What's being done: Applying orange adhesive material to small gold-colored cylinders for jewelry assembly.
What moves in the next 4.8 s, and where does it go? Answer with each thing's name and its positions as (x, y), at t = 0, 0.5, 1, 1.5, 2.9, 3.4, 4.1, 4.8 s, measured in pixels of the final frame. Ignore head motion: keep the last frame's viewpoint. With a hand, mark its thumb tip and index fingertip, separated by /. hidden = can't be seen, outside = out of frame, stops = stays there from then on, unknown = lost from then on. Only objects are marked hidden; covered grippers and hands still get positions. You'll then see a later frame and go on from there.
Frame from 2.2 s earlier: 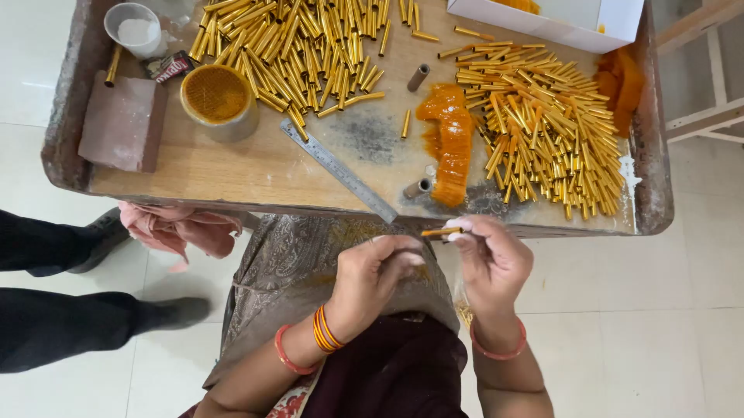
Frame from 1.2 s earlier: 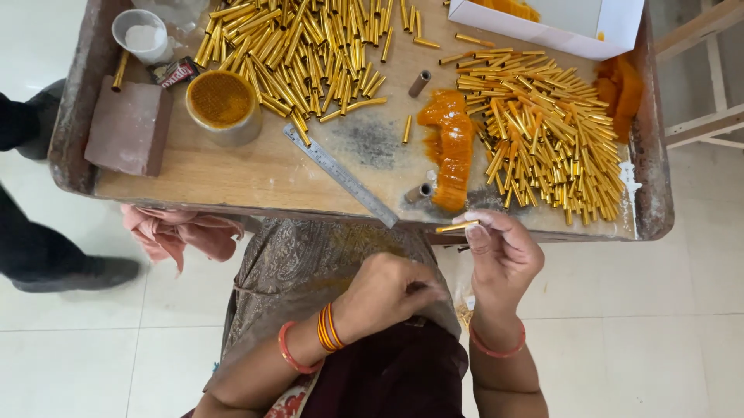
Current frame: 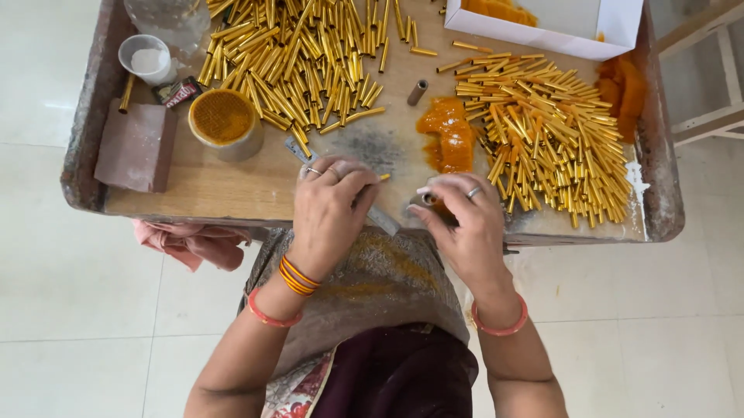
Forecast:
small gold tube: hidden hidden (445, 212) (461, 271) (415, 286) (408, 265) (407, 246) (405, 244)
left hand: (375, 186)/(373, 177) (402, 267)/(422, 272) (419, 264)/(442, 280) (425, 286)/(423, 256) (403, 272)/(404, 273) (340, 241)/(345, 231) (376, 244)/(351, 216) (374, 245)/(355, 210)
right hand: (414, 208)/(430, 186) (410, 214)/(429, 193) (457, 210)/(467, 196) (476, 274)/(475, 263) (419, 300)/(413, 276) (413, 274)/(412, 259) (407, 257)/(407, 238) (409, 253)/(409, 239)

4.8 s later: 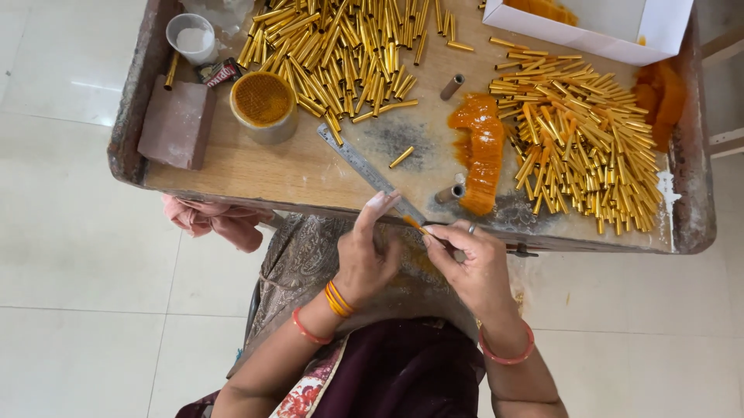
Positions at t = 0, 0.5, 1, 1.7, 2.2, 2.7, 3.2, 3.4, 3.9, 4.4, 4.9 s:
small gold tube: (424, 232) (439, 274) hidden hidden hidden hidden hidden hidden hidden hidden hidden
small gold tube: (401, 157) (401, 157) (416, 153) (470, 241) (477, 243) (476, 262) (440, 245) (436, 213) (449, 238) (454, 244) (451, 257)
small strip of orange adhesive: hidden hidden hidden hidden hidden hidden hidden (478, 230) (458, 267) (474, 269) (480, 259)
left hand: (392, 232)/(376, 194) (427, 258)/(426, 262) (411, 165)/(411, 152) (460, 247)/(474, 209) (470, 250)/(481, 208) (467, 272)/(481, 228) (435, 264)/(445, 255) (447, 268)/(447, 225) (443, 252)/(445, 246) (445, 254)/(453, 250) (439, 257)/(442, 249)
right hand: (427, 242)/(428, 227) (448, 282)/(438, 276) (549, 205)/(547, 192) (496, 184)/(498, 175) (496, 186)/(502, 177) (495, 184)/(503, 178) (511, 193)/(522, 179) (493, 242)/(491, 229) (472, 288)/(467, 260) (469, 265)/(475, 260) (479, 258)/(479, 250)

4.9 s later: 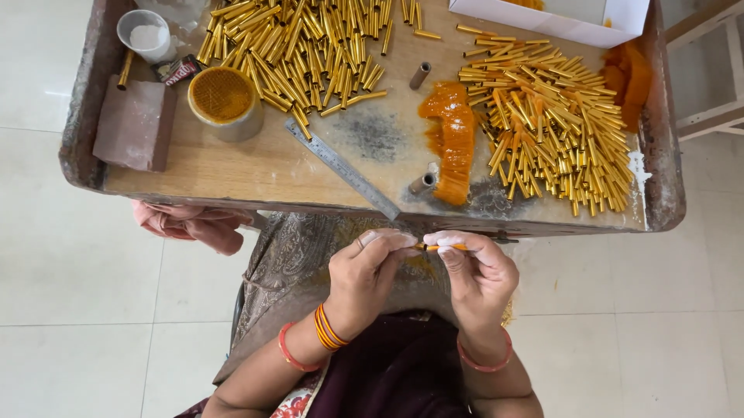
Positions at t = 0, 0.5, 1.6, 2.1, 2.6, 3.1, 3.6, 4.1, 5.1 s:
small gold tube: (417, 247) (414, 243) (388, 285) (462, 255) (446, 252) (448, 229) (450, 206) hidden hidden
small strip of orange adhesive: (448, 247) (425, 244) hidden hidden hidden hidden hidden hidden hidden
left hand: (406, 248)/(407, 239) (402, 247)/(403, 239) (422, 272)/(428, 267) (437, 265)/(435, 262) (425, 261)/(422, 252) (336, 206)/(330, 203) (325, 200)/(322, 196) (340, 195)/(335, 186) (379, 144)/(380, 132)
right hand: (446, 246)/(446, 239) (425, 248)/(439, 221) (388, 287)/(392, 279) (470, 257)/(470, 250) (460, 252)/(456, 244) (433, 200)/(443, 192) (461, 206)/(466, 194) (421, 189)/(439, 167) (421, 193)/(438, 175)

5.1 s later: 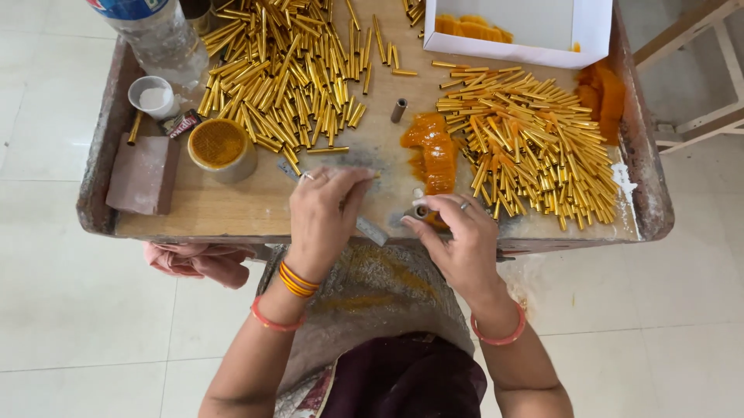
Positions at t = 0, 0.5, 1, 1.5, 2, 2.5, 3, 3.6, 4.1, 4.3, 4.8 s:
small gold tube: hidden hidden hidden (452, 290) (469, 293) (413, 299) (409, 308) (402, 277) (398, 256) stops
small strip of orange adhesive: hidden hidden hidden (427, 294) (445, 295) (399, 290) (392, 280) (384, 268) (384, 248) stops
left hand: (365, 177)/(364, 167) (399, 275)/(412, 279) (419, 289)/(443, 303) (416, 287)/(415, 260) (421, 299)/(419, 296) (402, 297)/(405, 284) (398, 293)/(395, 291) (333, 267)/(329, 251) (369, 260)/(346, 232) stops
right hand: (408, 219)/(421, 202) (403, 223)/(415, 205) (411, 226)/(417, 210) (460, 290)/(461, 281) (483, 298)/(481, 284) (417, 311)/(422, 302) (414, 320)/(409, 295) (401, 287)/(403, 269) (401, 267)/(400, 249) stops

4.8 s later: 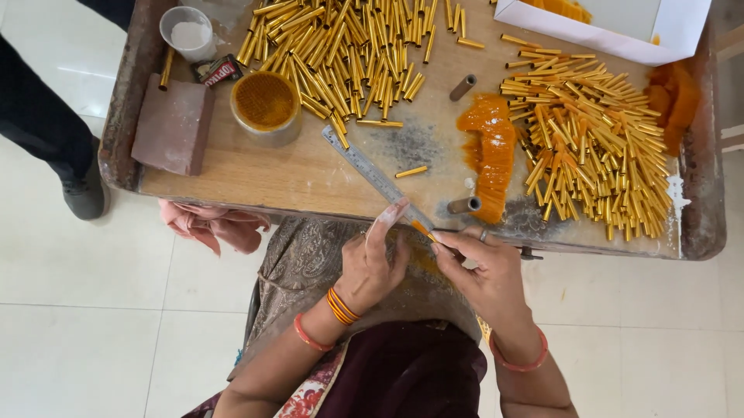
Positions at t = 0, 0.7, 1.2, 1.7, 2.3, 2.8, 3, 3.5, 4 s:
small gold tube: (432, 238) (441, 264) (451, 280) hidden hidden hidden hidden hidden hidden
small gold tube: (410, 172) (410, 172) (410, 172) (416, 158) (480, 247) (481, 253) (475, 266) (452, 242) (471, 227)
small strip of orange adhesive: (420, 228) (424, 254) (436, 269) hidden hidden hidden hidden hidden hidden
left hand: (402, 234)/(387, 208) (419, 259)/(417, 237) (416, 250)/(419, 246) (419, 161)/(414, 153) (472, 250)/(482, 213) (472, 254)/(484, 214) (462, 276)/(478, 248) (429, 267)/(462, 259) (462, 267)/(473, 237)
right hand: (437, 252)/(435, 229) (441, 275)/(445, 258) (454, 290)/(453, 274) (546, 185)/(556, 176) (504, 183)/(504, 168) (503, 183)/(506, 172) (502, 183)/(509, 172) (507, 181)/(514, 172) (482, 268)/(479, 262)

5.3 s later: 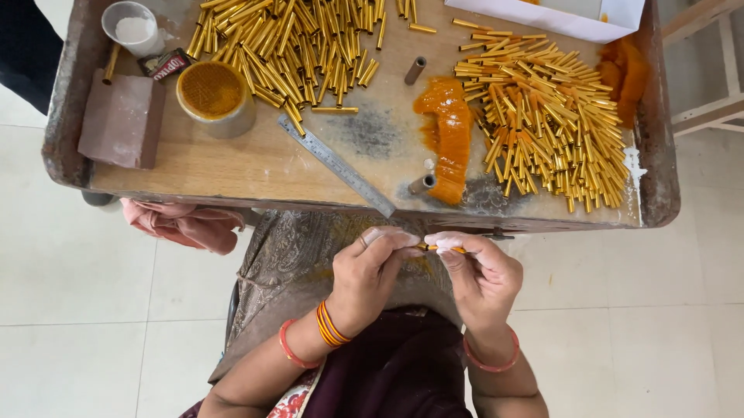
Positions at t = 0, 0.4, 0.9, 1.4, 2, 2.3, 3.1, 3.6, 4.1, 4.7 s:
small gold tube: (420, 246) (413, 241) (442, 196) (451, 242) (439, 238) (426, 236) (442, 235) (410, 237) (406, 238) (415, 247)
small strip of orange adhesive: hidden hidden hidden hidden hidden hidden hidden (433, 237) (426, 264) (434, 266)
left hand: (408, 247)/(411, 238) (402, 242)/(401, 235) (385, 241)/(386, 221) (441, 266)/(430, 238) (424, 250)/(427, 242) (421, 242)/(426, 228) (431, 245)/(441, 209) (403, 244)/(399, 205) (407, 248)/(401, 212) (402, 245)/(405, 238)
right hand: (443, 247)/(444, 239) (416, 248)/(428, 223) (441, 200)/(443, 192) (465, 236)/(462, 230) (453, 238)/(455, 231) (460, 198)/(465, 188) (467, 173)/(471, 164) (445, 241)/(450, 235) (417, 283)/(433, 249) (442, 278)/(455, 274)

